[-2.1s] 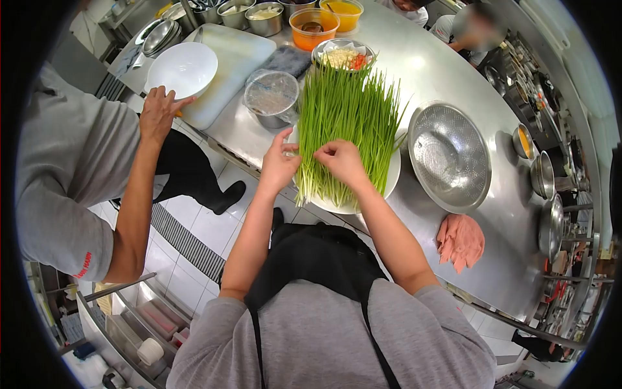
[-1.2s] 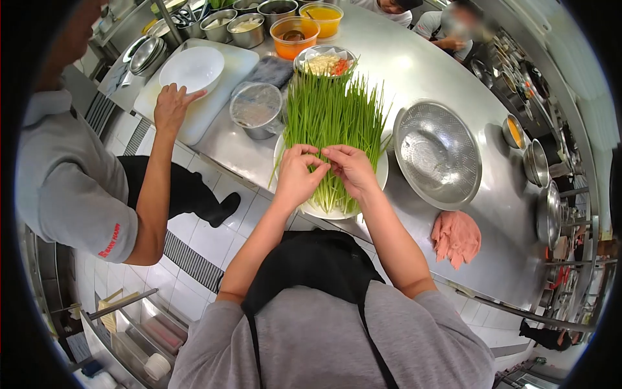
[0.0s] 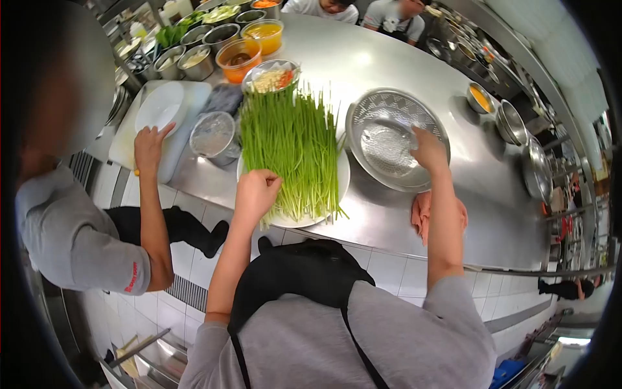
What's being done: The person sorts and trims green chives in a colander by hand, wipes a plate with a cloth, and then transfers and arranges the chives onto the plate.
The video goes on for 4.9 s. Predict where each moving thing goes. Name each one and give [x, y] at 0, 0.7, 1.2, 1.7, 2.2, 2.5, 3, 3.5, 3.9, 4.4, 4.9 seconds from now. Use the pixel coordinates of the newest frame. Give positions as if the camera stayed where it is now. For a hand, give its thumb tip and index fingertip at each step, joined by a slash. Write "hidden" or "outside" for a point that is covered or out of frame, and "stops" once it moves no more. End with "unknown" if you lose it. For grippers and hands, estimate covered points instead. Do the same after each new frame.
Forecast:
left hand: [278, 178]/[273, 177] [277, 178]/[265, 161] [275, 178]/[260, 160] [241, 177]/[232, 170] [237, 183]/[231, 182] [244, 193]/[244, 195] [238, 171]/[241, 164] [265, 159]/[266, 151] [266, 156]/[266, 148] [270, 166]/[261, 160] [269, 166]/[260, 163]
right hand: [412, 135]/[417, 132] [304, 181]/[293, 178] [304, 181]/[293, 178] [297, 166]/[294, 163] [294, 154]/[294, 150] [285, 149]/[284, 144] [287, 151]/[284, 148] [279, 152]/[283, 148] [287, 147]/[289, 142] [292, 155]/[285, 145] [274, 155]/[274, 152]

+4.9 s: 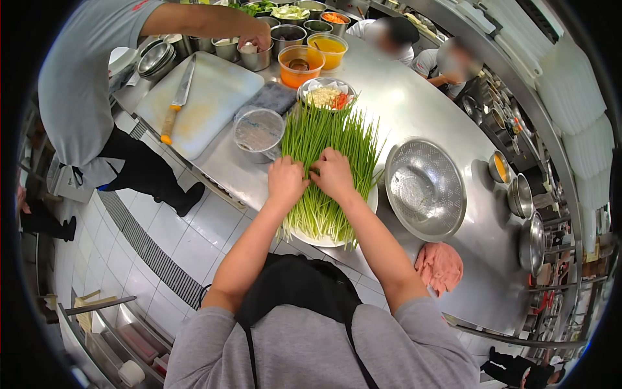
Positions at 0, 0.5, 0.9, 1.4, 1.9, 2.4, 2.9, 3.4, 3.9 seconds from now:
left hand: [306, 180]/[299, 174] [319, 178]/[317, 171] [327, 182]/[326, 177] [323, 175]/[320, 161] [339, 187]/[337, 169] [325, 180]/[323, 167] [330, 172]/[331, 161] [303, 163]/[300, 156] [288, 182]/[286, 175]
right hand: [314, 171]/[315, 167] [332, 172]/[333, 169] [337, 183]/[338, 178] [397, 178]/[397, 174] [388, 192]/[385, 183] [356, 197]/[352, 188] [349, 172]/[358, 167] [358, 113]/[360, 112] [368, 155]/[373, 160]

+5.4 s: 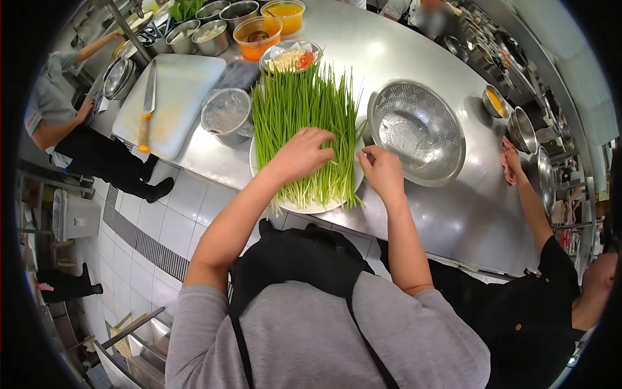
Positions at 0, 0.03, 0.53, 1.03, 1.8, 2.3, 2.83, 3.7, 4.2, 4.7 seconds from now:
left hand: [325, 158]/[327, 155] [325, 163]/[327, 159] [280, 149]/[282, 140] [274, 151]/[273, 141] [315, 132]/[290, 116] [308, 133]/[284, 117] [246, 76]/[215, 79] [105, 115]/[113, 107] [287, 167]/[289, 162] [269, 160]/[273, 149]
right hand: [360, 154]/[364, 151] [360, 154]/[364, 151] [314, 174]/[312, 165] [325, 163]/[323, 152] [414, 34]/[429, 28] [477, 58]/[477, 57] [400, 94]/[394, 79] [324, 131]/[322, 125] [324, 155]/[316, 153] [307, 147]/[296, 142]

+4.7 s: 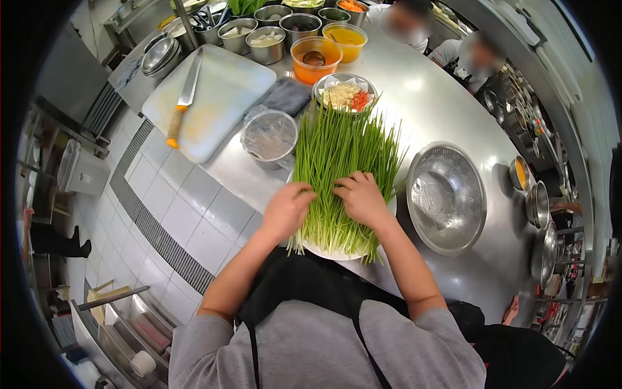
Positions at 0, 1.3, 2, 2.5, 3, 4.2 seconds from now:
left hand: [306, 201]/[313, 191] [317, 169]/[315, 160] [326, 168]/[319, 165] [323, 166]/[318, 164] [319, 164]/[316, 162] [323, 155]/[322, 149]
right hand: [344, 195]/[335, 187] [349, 176]/[342, 168] [349, 176]/[341, 170] [343, 171]/[341, 169] [338, 154]/[338, 149] [404, 159]/[403, 155]

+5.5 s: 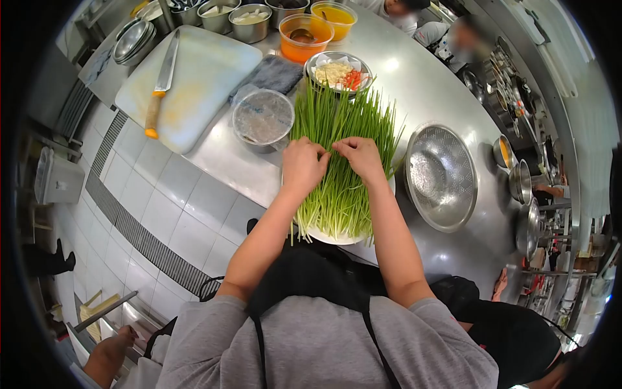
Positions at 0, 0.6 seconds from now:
right hand: [335, 142]/[337, 145] [345, 129]/[344, 131]

